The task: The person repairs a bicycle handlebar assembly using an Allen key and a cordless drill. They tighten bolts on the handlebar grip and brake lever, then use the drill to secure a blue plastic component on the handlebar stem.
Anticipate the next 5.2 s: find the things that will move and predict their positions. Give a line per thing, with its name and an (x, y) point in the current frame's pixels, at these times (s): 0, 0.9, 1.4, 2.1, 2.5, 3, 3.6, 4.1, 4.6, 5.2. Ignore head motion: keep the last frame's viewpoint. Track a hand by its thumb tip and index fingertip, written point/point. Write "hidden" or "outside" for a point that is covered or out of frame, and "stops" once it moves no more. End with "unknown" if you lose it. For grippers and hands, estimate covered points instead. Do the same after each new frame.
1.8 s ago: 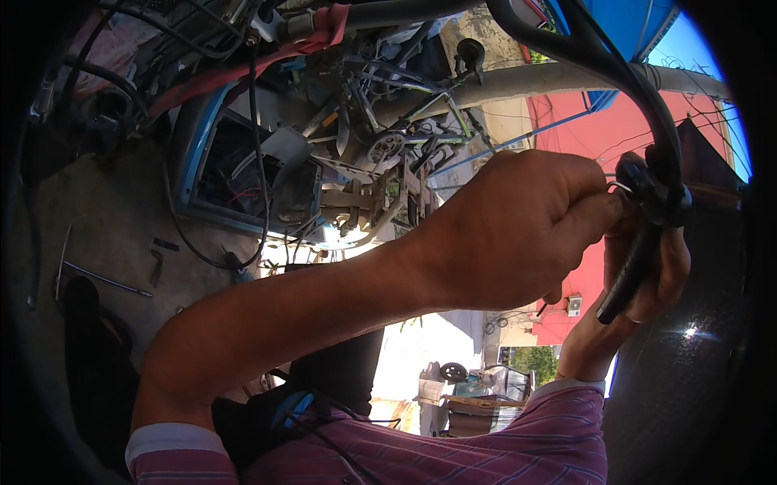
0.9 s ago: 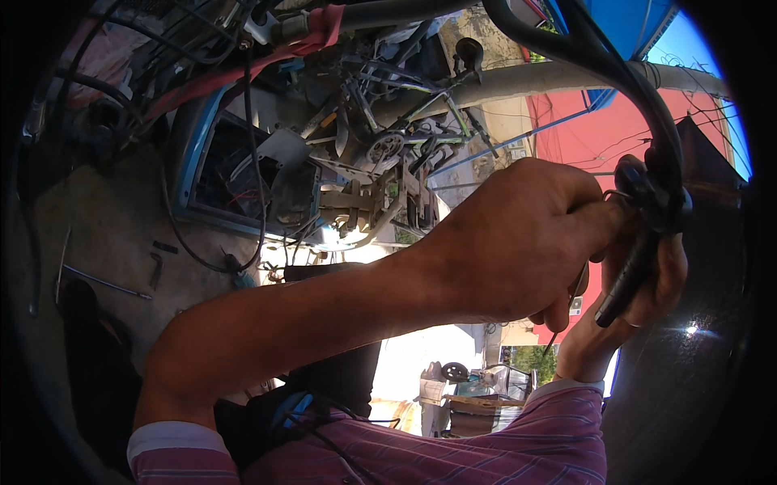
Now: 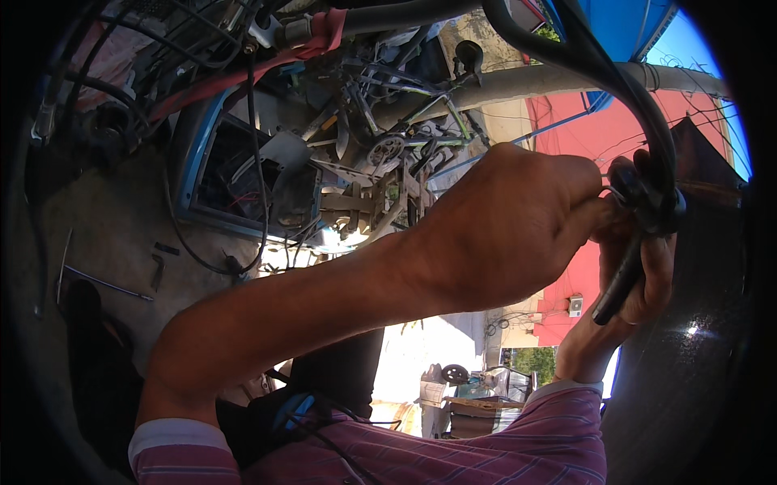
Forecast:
silver Allen key: (606, 189) (586, 279) (599, 280) (590, 300) (577, 313) (524, 388) (557, 332) (563, 327) (570, 322) (549, 308)
dark bicycle handlebar: (591, 63) (575, 139) (606, 121) (605, 146) (573, 157) (550, 170) (548, 177) (548, 178) (554, 162) (576, 163)
black throttle grip with green button: (639, 224) (595, 298) (626, 274) (609, 304) (593, 316) (573, 320) (571, 327) (571, 328) (575, 314) (590, 316)
left hand: (599, 211)/(574, 224) (560, 314)/(554, 299) (586, 310)/(576, 313) (578, 323)/(569, 333) (569, 336)/(559, 345) (556, 350)/(537, 377) (532, 344)/(539, 331) (544, 355)/(535, 344) (552, 337)/(550, 329) (544, 323)/(544, 316)
right hand: (654, 235)/(632, 158) (572, 300)/(592, 236) (608, 298)/(629, 223) (599, 298)/(611, 243) (560, 332)/(592, 260) (558, 351)/(581, 270) (549, 352)/(578, 278) (553, 355)/(578, 281) (567, 342)/(588, 263) (567, 333)/(588, 256)

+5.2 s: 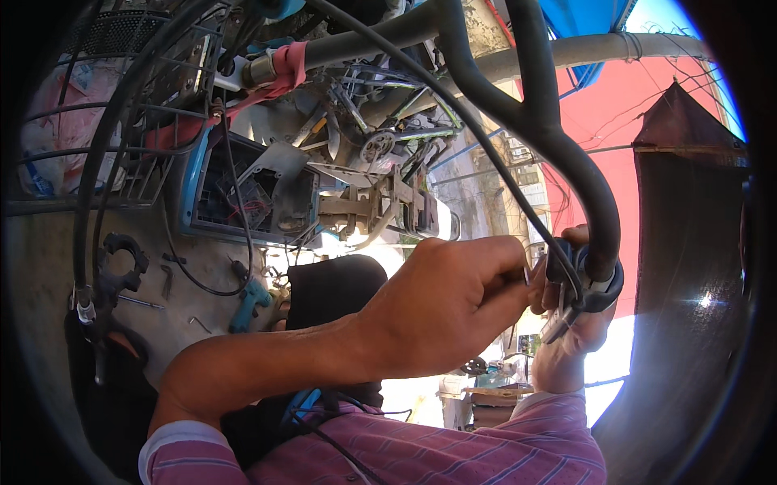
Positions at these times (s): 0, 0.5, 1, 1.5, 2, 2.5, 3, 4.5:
silver Allen key: (527, 274) (454, 176) (480, 131) (497, 184) (489, 202) (514, 252) (522, 276) (524, 278)
dark bicycle handlebar: (541, 127) (546, 72) (552, 49) (554, 57) (555, 57) (568, 98) (579, 115) (582, 110)
black throttle grip with green button: (578, 281) (594, 234) (601, 212) (600, 213) (602, 221) (583, 264) (585, 279) (586, 280)
left hand: (522, 289)/(524, 283) (416, 140)/(448, 150) (449, 99)/(472, 121) (460, 181)/(459, 207) (450, 176)/(457, 250) (477, 263)/(485, 242) (474, 290)/(502, 270) (487, 274)/(517, 277)
right hand: (554, 300)/(570, 220) (601, 253)/(574, 162) (611, 223)/(585, 138) (611, 234)/(579, 142) (613, 241)/(583, 149) (591, 305)/(580, 190) (591, 300)/(586, 205) (595, 338)/(588, 216)

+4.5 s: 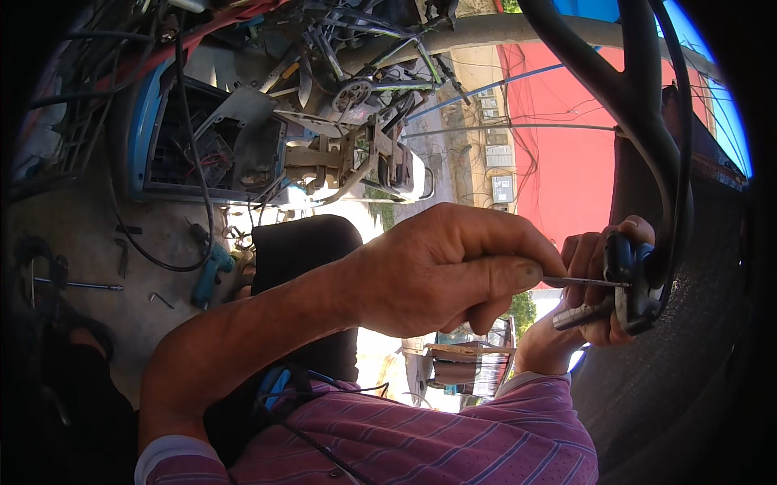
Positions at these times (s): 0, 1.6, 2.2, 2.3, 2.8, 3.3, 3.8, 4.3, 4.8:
silver Allen key: (568, 281) (543, 291) hidden hidden (634, 373) (614, 434) (601, 378) (570, 339) (668, 274)
dark bicycle handlebar: (641, 112) (577, 106) (691, 255) (684, 276) (598, 363) (529, 407) (561, 349) (587, 359) (693, 275)
black throttle grip with green button: (617, 285) (588, 292) (584, 319) (574, 337) (490, 430) (472, 440) (481, 414) (486, 371) (531, 270)
left hand: (530, 274)/(555, 276) (488, 288)/(530, 269) unknown
right hand: (617, 344)/(626, 219) (585, 323)/(592, 212) (625, 333)/(605, 237) (618, 350)/(589, 263) (529, 426)/(466, 473) (499, 434)/(447, 481) (511, 409)/(474, 456) (514, 375)/(464, 384) (509, 289)/(547, 257)

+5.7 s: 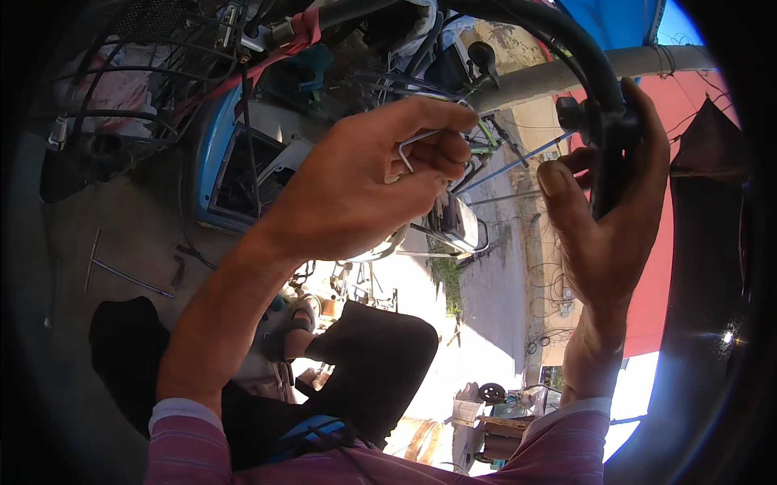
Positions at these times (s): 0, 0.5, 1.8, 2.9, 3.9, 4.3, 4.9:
silver Allen key: (410, 145) (406, 151) (485, 145) (499, 145) (549, 168) (572, 180) (576, 187)
dark bicycle handlebar: (534, 17) (529, 19) (516, 33) (532, 47) (573, 45) (568, 51) (569, 55)
black throttle grip with green button: (609, 152) (616, 141) (597, 157) (588, 181) (600, 173) (594, 182) (592, 187)
left hand: (438, 178)/(472, 119) (429, 174)/(450, 134) (521, 176)/(528, 143) (498, 162)/(516, 135) (526, 196)/(518, 202) (542, 213)/(538, 228) (551, 220)/(564, 239)
right hand: (553, 159)/(622, 92) (566, 106)/(597, 110) (550, 129)/(578, 121) (564, 193)/(581, 116) (586, 207)/(595, 129) (580, 215)/(583, 133) (574, 214)/(584, 133)

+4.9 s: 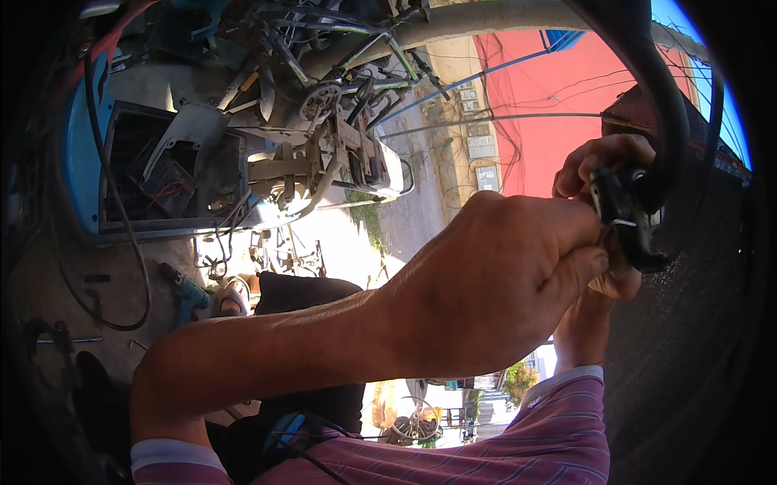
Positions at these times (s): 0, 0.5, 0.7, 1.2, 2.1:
silver Allen key: (617, 223) (615, 225) (609, 229) (613, 230) (602, 218)
dark bicycle handlebar: (634, 42) (636, 45) (633, 52) (636, 47) (609, 31)
left hand: (583, 262)/(589, 282) (580, 268)/(591, 284) (581, 266)/(587, 279) (589, 267)/(591, 272) (584, 256)/(569, 265)
right hand: (598, 244)/(615, 132) (603, 254)/(612, 132) (601, 256)/(606, 135) (599, 243)/(605, 129) (633, 256)/(603, 127)

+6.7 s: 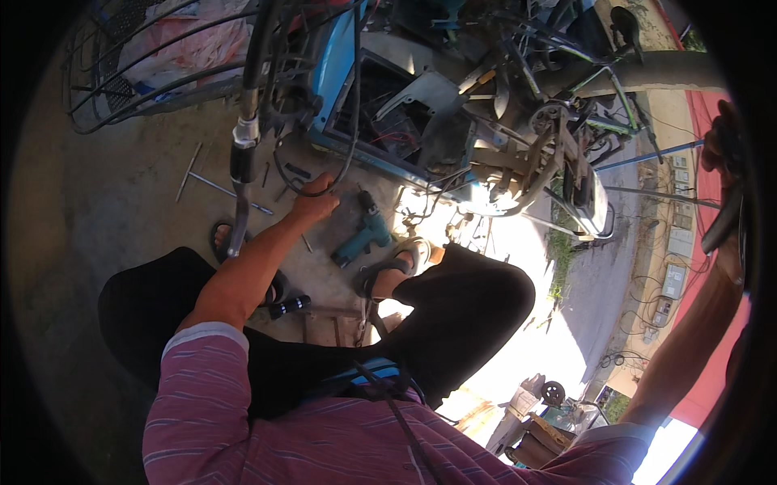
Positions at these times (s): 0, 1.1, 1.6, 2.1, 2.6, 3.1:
black throttle grip with green button: hidden (730, 200) (737, 201) stops
left hand: (341, 196)/(338, 191) (721, 188)/(712, 184) (719, 188)/(710, 189) (721, 191)/(716, 179) (719, 195)/(721, 188) (724, 197)/(721, 182)

